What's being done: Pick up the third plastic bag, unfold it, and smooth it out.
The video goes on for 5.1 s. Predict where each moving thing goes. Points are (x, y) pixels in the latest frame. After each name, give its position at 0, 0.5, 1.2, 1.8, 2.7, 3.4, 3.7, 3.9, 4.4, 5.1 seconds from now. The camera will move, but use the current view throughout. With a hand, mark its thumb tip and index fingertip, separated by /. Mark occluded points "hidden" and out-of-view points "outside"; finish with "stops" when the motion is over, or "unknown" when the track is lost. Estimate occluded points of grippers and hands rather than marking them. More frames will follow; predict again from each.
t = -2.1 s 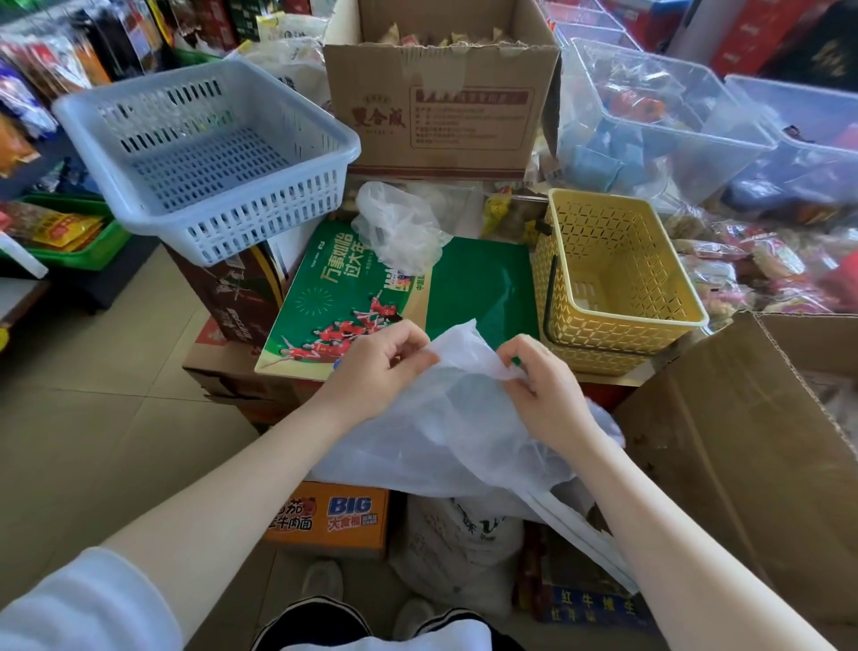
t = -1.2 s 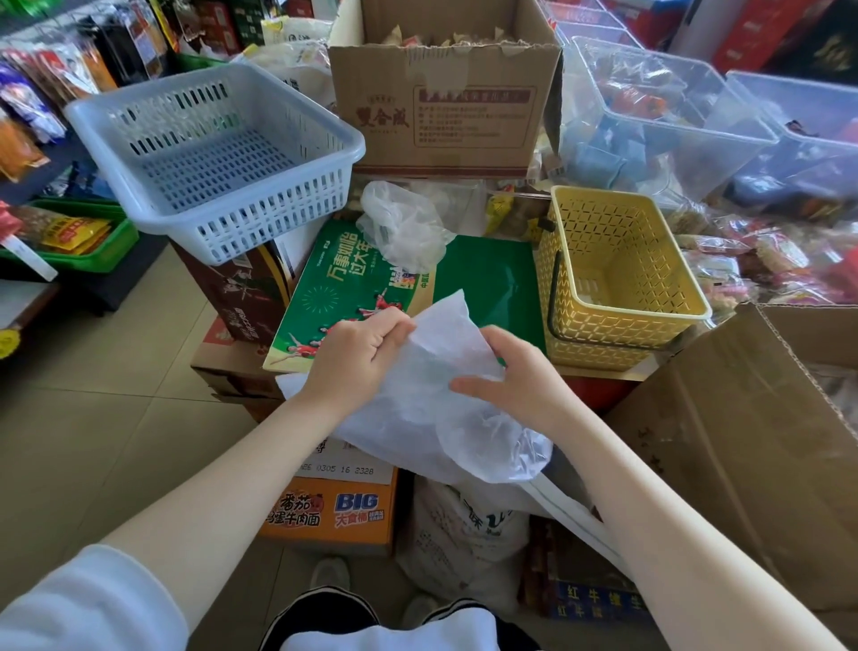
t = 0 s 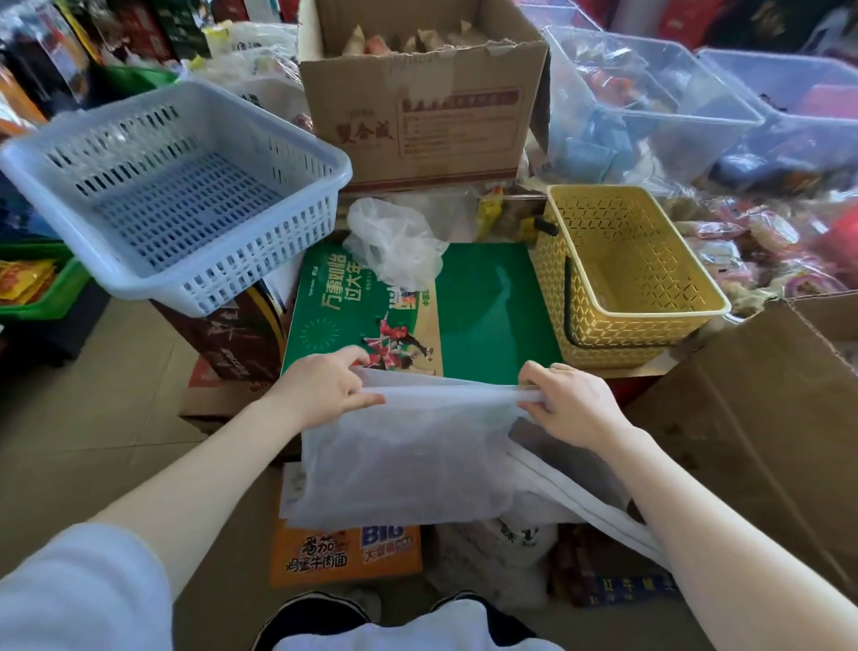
translucent white plastic bag: (416, 450) (387, 427) (369, 430) (365, 445) (363, 456) (397, 423) (420, 441) (416, 450) (383, 441) (397, 432)
left hand: (389, 388)/(346, 407) (378, 344)/(350, 350) (410, 394)/(413, 358) (394, 400)/(397, 369) (382, 400)/(408, 397) (403, 402)/(422, 391) (436, 420)/(453, 406) (444, 418)/(452, 425) (387, 400)/(379, 404) (386, 384)/(388, 383)
right hand: (519, 394)/(525, 382) (374, 383)/(383, 359) (402, 391)/(402, 385) (462, 369)/(459, 378) (491, 361)/(487, 331) (461, 322)/(448, 321) (479, 333)/(469, 331) (482, 336)/(469, 339) (544, 367)/(529, 361) (414, 388)/(429, 389)

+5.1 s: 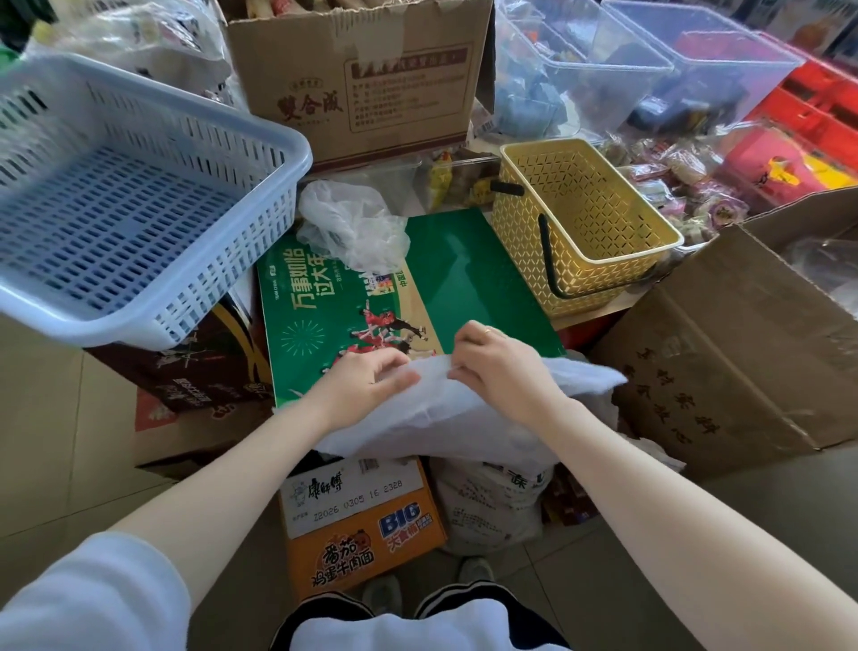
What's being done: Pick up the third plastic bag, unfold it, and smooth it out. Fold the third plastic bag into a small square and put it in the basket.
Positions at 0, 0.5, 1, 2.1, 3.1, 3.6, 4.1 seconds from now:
translucent white plastic bag: (442, 419) (445, 430) (429, 431) (442, 390) (495, 361) (481, 358) (417, 306)
left hand: (423, 375)/(416, 373) (394, 380)/(385, 388) (357, 363)/(352, 364) (390, 348)/(384, 353) (491, 292)/(489, 302) (421, 341)/(411, 358) (378, 269)/(367, 233)
right hand: (447, 372)/(460, 369) (432, 390)/(439, 367) (490, 402)/(523, 397) (526, 299)/(535, 292) (536, 230)/(538, 236) (504, 188)/(494, 182) (453, 351)/(436, 336)

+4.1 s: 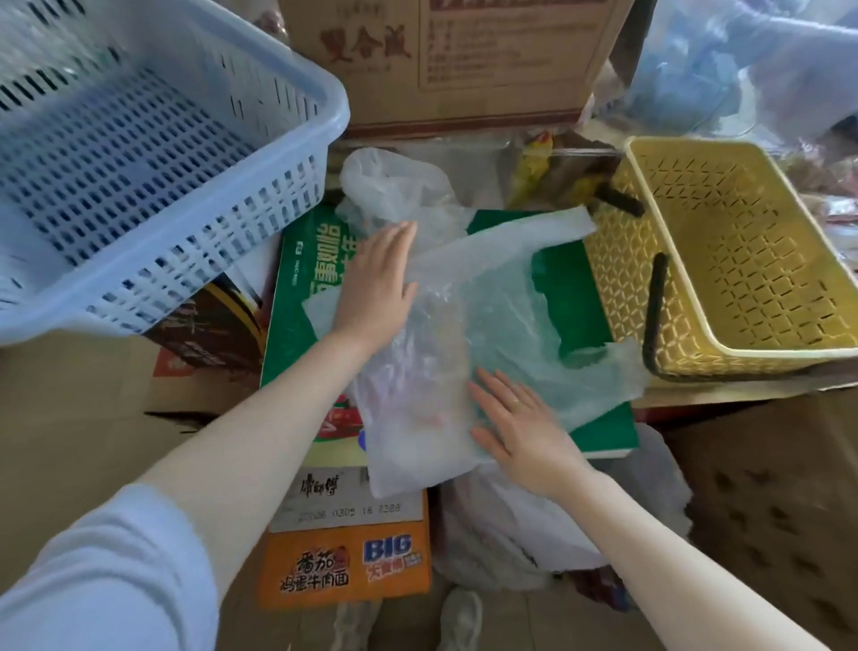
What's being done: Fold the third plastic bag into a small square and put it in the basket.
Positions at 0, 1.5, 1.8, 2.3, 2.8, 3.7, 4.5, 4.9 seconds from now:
translucent white plastic bag: (449, 342) (430, 378) (422, 368) (419, 367) (428, 365) (433, 370) (429, 383) (403, 433)
left hand: (412, 281)/(408, 231) (362, 457)/(387, 388) (356, 415)/(358, 376) (347, 414)/(359, 411) (421, 420)/(419, 427) (380, 481)/(370, 440) (338, 463)/(369, 427) (310, 461)/(317, 446)
right hand: (476, 426)/(467, 381) (433, 492)/(435, 441) (466, 449)/(452, 432) (566, 434)/(553, 421) (604, 455)/(589, 424) (419, 455)/(437, 427) (440, 510)/(436, 437) (448, 456)/(462, 474)

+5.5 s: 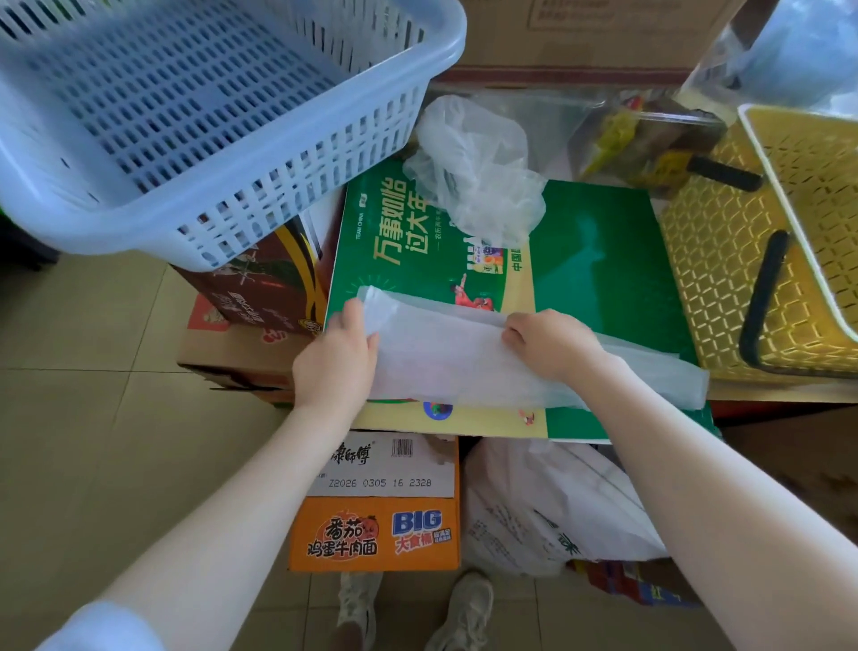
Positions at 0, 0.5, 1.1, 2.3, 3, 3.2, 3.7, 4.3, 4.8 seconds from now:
translucent white plastic bag: (476, 360) (485, 351) (483, 347) (509, 348) (502, 343) (502, 340) (507, 353) (474, 351) (518, 362)
left hand: (369, 334)/(349, 312) (442, 360)/(421, 307) (447, 349)/(445, 296) (480, 338)/(477, 302) (489, 347)/(480, 310) (485, 345)/(482, 306) (500, 363)/(495, 312) (451, 397)/(448, 308) (545, 397)/(524, 320)
right hand: (509, 321)/(517, 333) (511, 313)/(515, 323) (568, 331)/(576, 338) (557, 364)/(557, 356) (518, 347)/(523, 309) (529, 349)/(538, 314) (547, 358)/(547, 348) (476, 370)/(504, 314) (545, 371)/(577, 321)

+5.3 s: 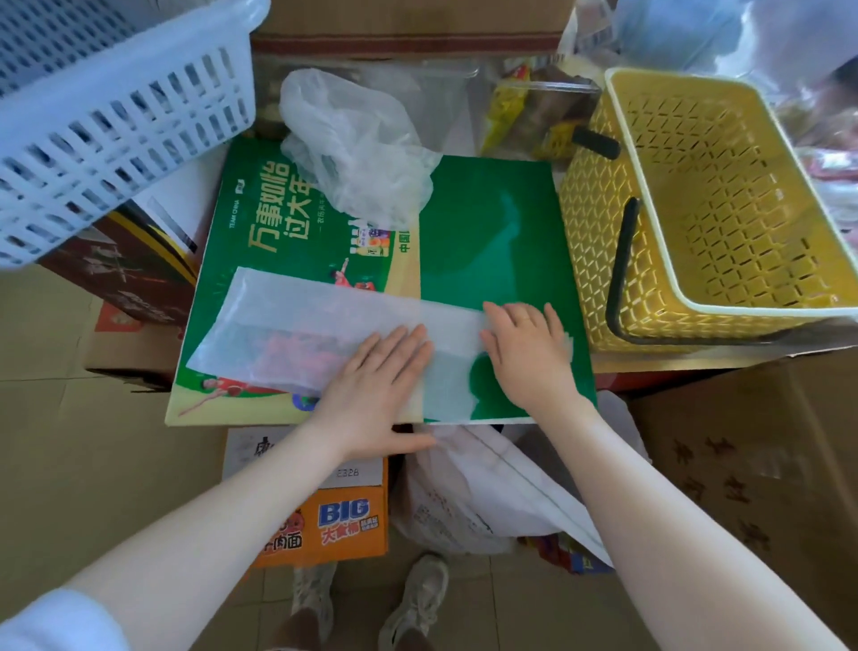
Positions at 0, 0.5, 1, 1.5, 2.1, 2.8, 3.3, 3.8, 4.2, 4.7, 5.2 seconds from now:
translucent white plastic bag: (369, 329) (413, 364) (386, 346) (373, 354) (383, 367) (380, 336) (371, 341) (381, 348) (374, 354) (379, 345) (378, 343)
left hand: (440, 432)/(424, 338) (439, 434)/(457, 402) (363, 382)/(379, 383) (336, 389)/(335, 325) (388, 348)/(407, 299) (384, 428)/(385, 367) (366, 449)/(373, 360) (340, 412)/(366, 387) (312, 353)/(311, 324) (338, 331)/(317, 324) (353, 368)/(352, 303)
right hand: (484, 325)/(492, 303) (502, 402)/(495, 369) (413, 308)/(433, 326) (412, 300)/(430, 316) (436, 378)/(444, 400) (445, 363)/(455, 339) (382, 355)/(403, 297) (413, 344)/(410, 321) (411, 377)/(426, 382) (425, 324)/(435, 349) (439, 308)/(449, 323)

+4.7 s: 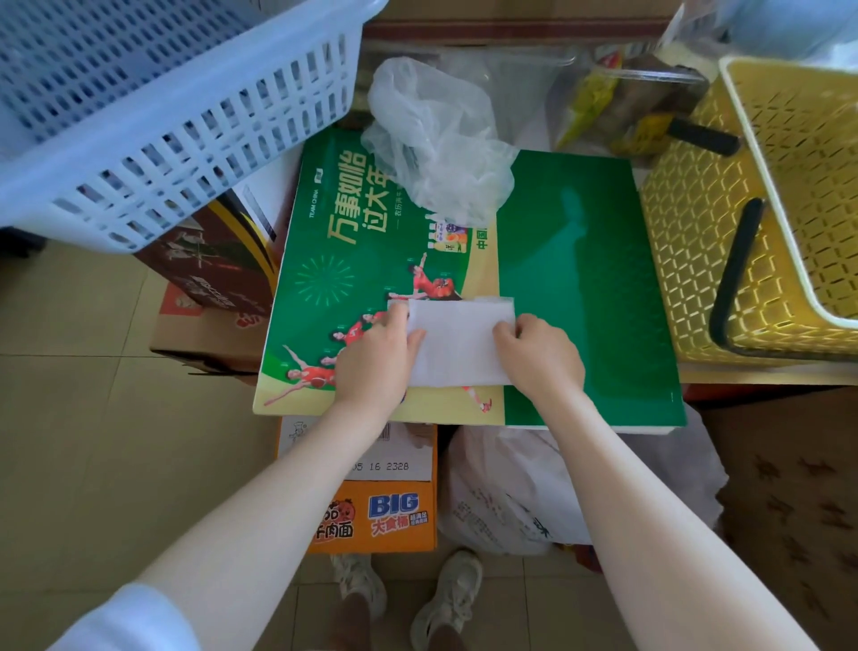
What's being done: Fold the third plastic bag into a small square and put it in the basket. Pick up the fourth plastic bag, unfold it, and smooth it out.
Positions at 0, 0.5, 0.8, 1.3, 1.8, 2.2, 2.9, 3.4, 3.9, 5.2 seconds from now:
translucent white plastic bag: (456, 342) (454, 340) (443, 338) (448, 340) (469, 361) outside outside (803, 273) hidden hidden
crumpled translucent plastic bag: (438, 141) (438, 141) (438, 141) (438, 141) (438, 141) (438, 141) (438, 141) (440, 150) (421, 319) (472, 510)
left hand: (419, 326)/(396, 319) (437, 365)/(430, 298) (438, 372)/(425, 299) (424, 372)/(423, 292) (452, 357)/(442, 307) (645, 278)/(644, 247) (568, 255)/(566, 225) (475, 220)/(470, 185) (475, 189)/(473, 224) (444, 381)/(448, 284)
right hand: (506, 323)/(516, 349) (519, 307)/(525, 323) (426, 350)/(440, 314) (470, 326)/(489, 285) (495, 365)/(512, 367) outside (778, 140)/(754, 135) (584, 230)/(571, 230) (456, 238)/(467, 242) (580, 312)/(625, 378)

